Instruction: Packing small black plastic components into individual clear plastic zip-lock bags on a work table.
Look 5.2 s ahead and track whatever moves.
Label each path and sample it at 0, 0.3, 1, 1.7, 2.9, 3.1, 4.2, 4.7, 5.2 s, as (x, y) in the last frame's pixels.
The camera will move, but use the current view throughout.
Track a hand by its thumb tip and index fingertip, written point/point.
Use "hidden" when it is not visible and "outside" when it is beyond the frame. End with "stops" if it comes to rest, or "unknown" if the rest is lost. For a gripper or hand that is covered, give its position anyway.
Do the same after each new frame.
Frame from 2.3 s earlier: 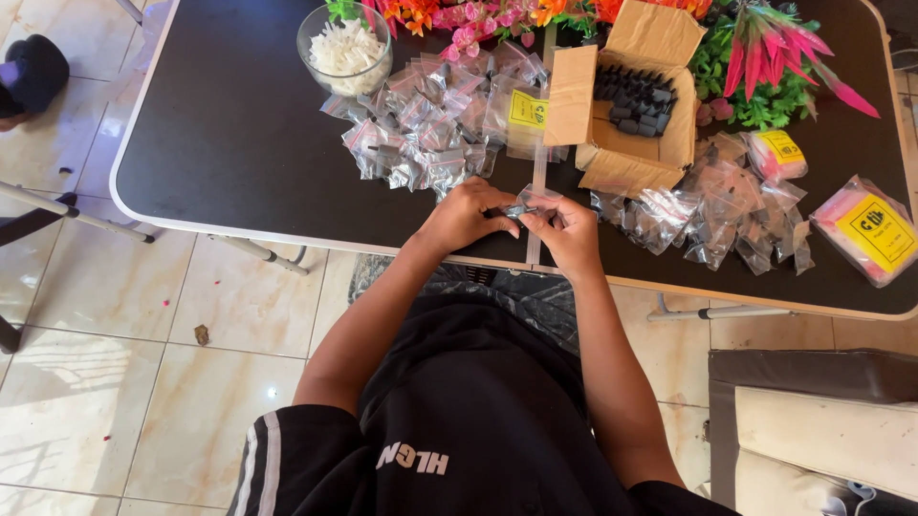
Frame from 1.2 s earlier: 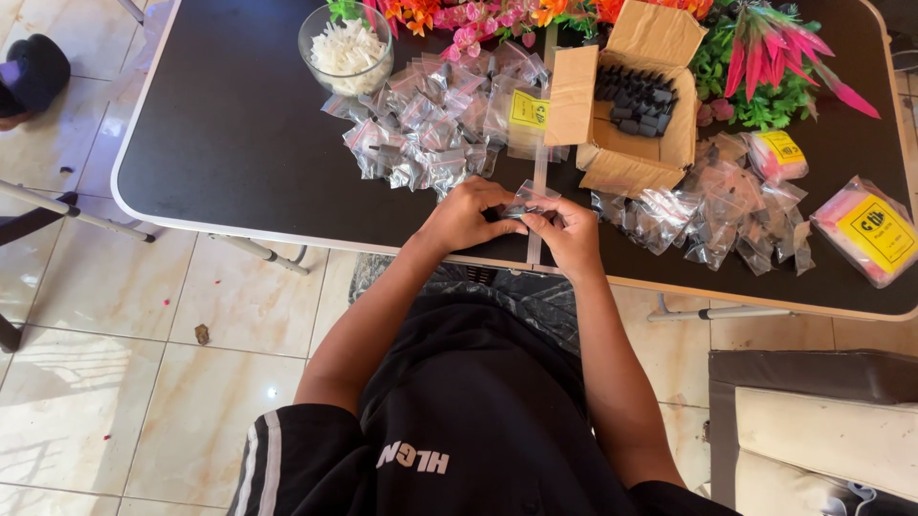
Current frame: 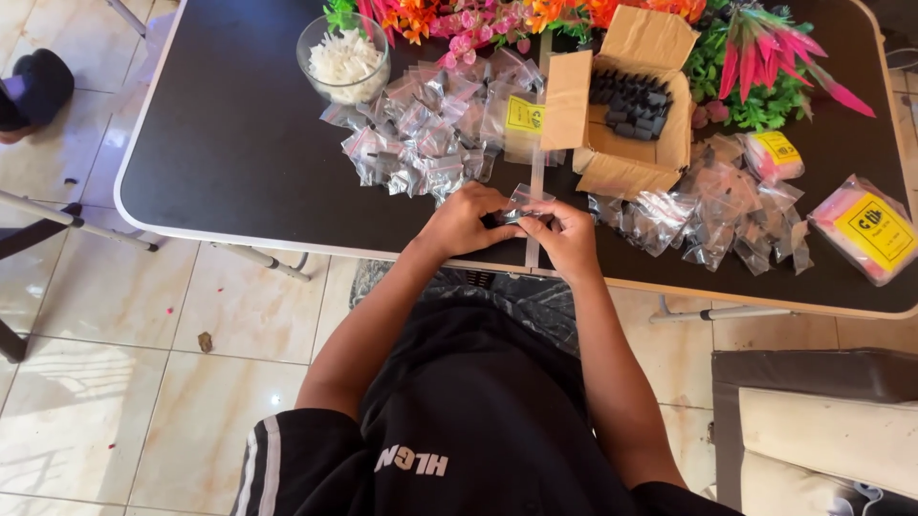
small clear zip-lock bag with black part: (521, 208) (519, 207) (521, 209) (425, 134) hidden hidden hidden hidden hidden
small clear zip-lock bag: hidden hidden hidden hidden (520, 148) (509, 170) (519, 181) (509, 175) (517, 186)
left hand: (522, 235)/(519, 208) (523, 234)/(521, 207) (521, 228)/(517, 207) (441, 144)/(425, 140) (514, 191)/(498, 174) (518, 198)/(509, 181) (510, 196)/(508, 195) (501, 198)/(499, 199) (507, 200)/(512, 201)
right hand: (519, 216)/(522, 201) (517, 216)/(522, 202) (520, 217)/(525, 200) (522, 219)/(527, 206) (524, 164)/(525, 166) (520, 175)/(520, 173) (531, 182)/(532, 168) (499, 202)/(512, 197) (506, 193)/(513, 197)

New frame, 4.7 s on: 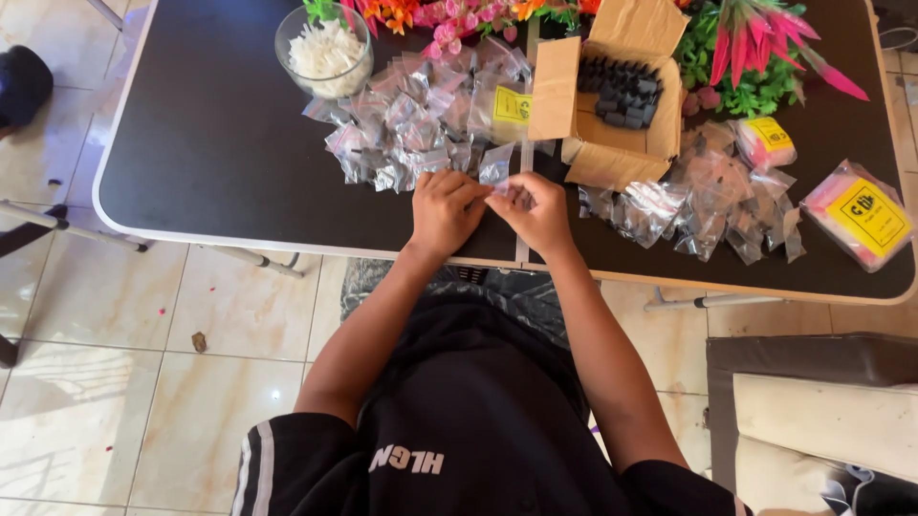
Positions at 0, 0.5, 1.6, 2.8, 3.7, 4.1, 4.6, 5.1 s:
small clear zip-lock bag: (496, 168) (505, 179) (493, 169) (490, 180) (496, 199) stops
left hand: (489, 191)/(487, 192) (495, 193)/(500, 194) (495, 195)/(493, 195) (472, 177)/(469, 146) (513, 215)/(507, 171) (513, 213)/(504, 175) stops
right hand: (487, 195)/(501, 189) (494, 186)/(501, 190) (510, 189)/(504, 181) (507, 190)/(516, 182) (504, 193)/(517, 189) (511, 191)/(502, 198) (493, 209)/(498, 216) (493, 205)/(491, 198)

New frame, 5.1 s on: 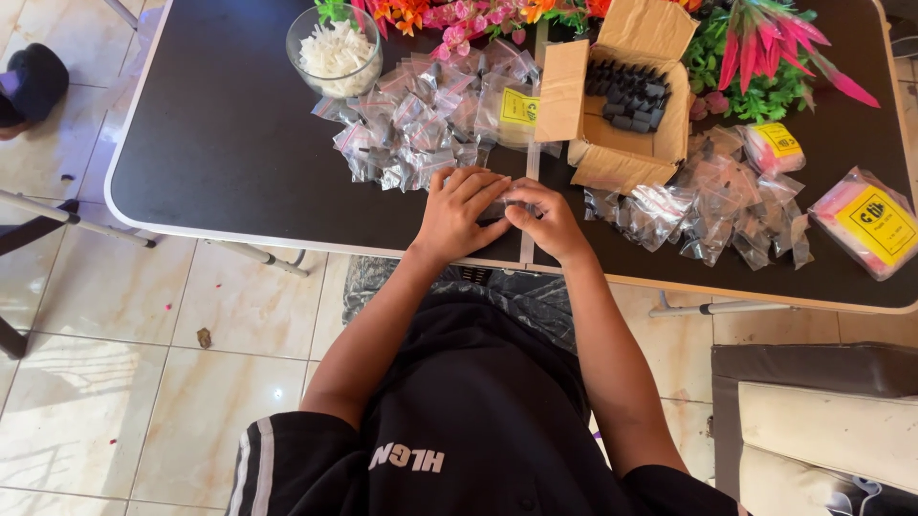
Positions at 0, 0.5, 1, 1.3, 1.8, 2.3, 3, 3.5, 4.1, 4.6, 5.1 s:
small black plastic component: hidden hidden hidden hidden hidden hidden hidden hidden hidden (574, 161) (519, 206)
right hand: (498, 207)/(497, 200) (496, 213)/(497, 201) (497, 213)/(497, 200) (496, 214)/(496, 205) (505, 201)/(507, 215) (600, 135)/(607, 123) (592, 137)/(624, 168) (637, 131)/(633, 132) (625, 128)/(624, 134) (570, 156)/(579, 136) (529, 206)/(532, 194)

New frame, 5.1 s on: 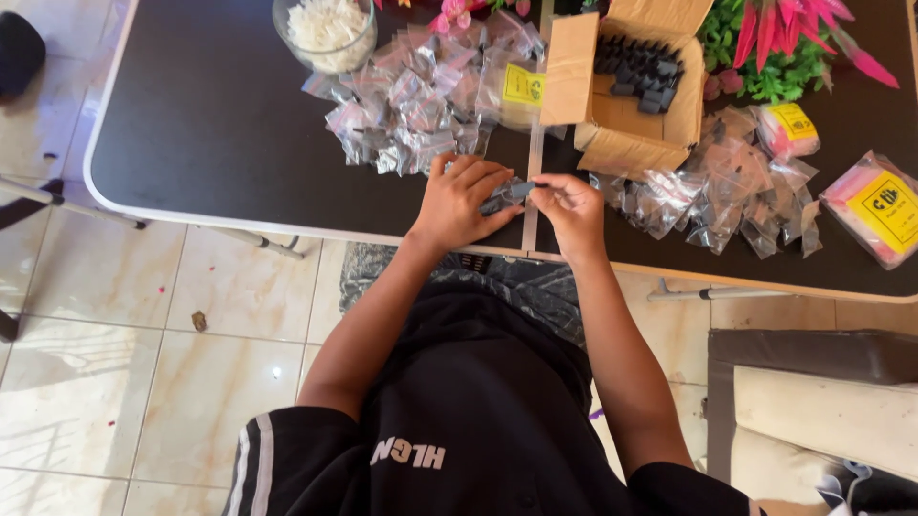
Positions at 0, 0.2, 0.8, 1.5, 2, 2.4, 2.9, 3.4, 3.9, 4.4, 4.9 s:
small clear zip-lock bag: (498, 201) (498, 202) (503, 202) (504, 195) (505, 194) (505, 200) (509, 203) (505, 195) (507, 184) (503, 190) (505, 192)
small black plastic component: (521, 189) (521, 189) (505, 202) (496, 200) (495, 202) (500, 208) (505, 215) (504, 208) (507, 197) stops
left hand: (523, 207)/(513, 175) (522, 206)/(512, 175) (520, 206)/(513, 178) (516, 221)/(515, 161) (504, 218)/(515, 158) (514, 211)/(521, 189) (512, 195)/(512, 193) (505, 187)/(506, 185) (513, 216)/(509, 183) (514, 213)/(512, 180) (520, 219)/(518, 184)
right hand: (531, 189)/(535, 176) (533, 189)/(536, 176) (525, 191)/(524, 184) (524, 193)/(522, 186) (518, 202)/(526, 174) (516, 201)/(520, 194) (509, 210)/(517, 196) (513, 206)/(521, 189) (508, 211)/(514, 191) (514, 201)/(515, 194) (517, 198)/(517, 191)

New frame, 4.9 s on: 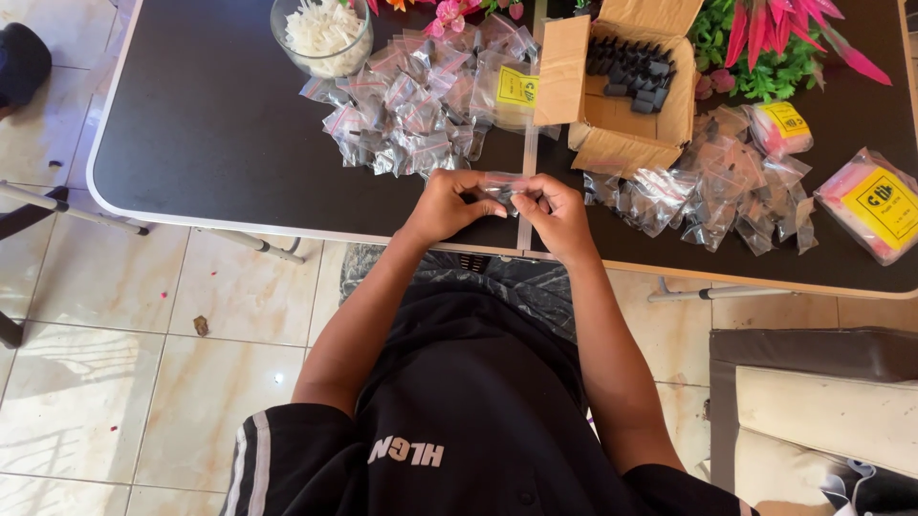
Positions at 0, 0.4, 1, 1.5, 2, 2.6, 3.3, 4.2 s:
small clear zip-lock bag: (499, 191) (502, 195) (505, 200) (505, 200) (505, 196) (456, 152) hidden hidden
left hand: (514, 216)/(512, 183) (505, 194)/(506, 187) (506, 196)/(508, 195) (504, 191)/(506, 192) (504, 187)/(503, 186) (441, 138)/(437, 141) (439, 141)/(436, 137) (450, 144)/(447, 142)
right hand: (511, 197)/(511, 189) (513, 194)/(514, 191) (509, 199)/(512, 191) (514, 192)/(512, 190) (518, 188)/(514, 184) (506, 154)/(506, 137) (510, 135)/(517, 127) (501, 131)/(509, 123)

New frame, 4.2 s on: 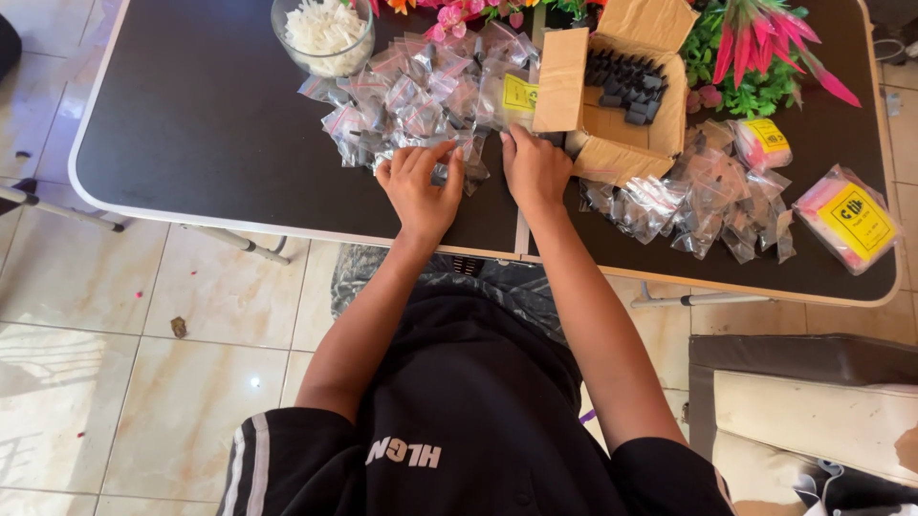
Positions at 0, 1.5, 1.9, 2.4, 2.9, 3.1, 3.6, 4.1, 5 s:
small clear zip-lock bag: hidden (506, 171) (508, 165) (513, 188) (519, 191) (518, 194) (516, 190) (510, 188) (507, 184)
left hand: (457, 148)/(454, 147) (500, 188)/(497, 154) (507, 189)/(488, 145) (513, 202)/(507, 180) (510, 204)/(502, 201) (511, 206)/(502, 206) (505, 194)/(497, 196) (499, 189)/(491, 196) (496, 188)/(500, 163)
right hand: (503, 138)/(511, 130) (504, 191)/(507, 182) (516, 184)/(516, 185) (517, 185)/(515, 200) (504, 190)/(516, 205) (501, 192)/(518, 207) (502, 191)/(512, 201) (506, 196)/(514, 200) (519, 189)/(518, 185)

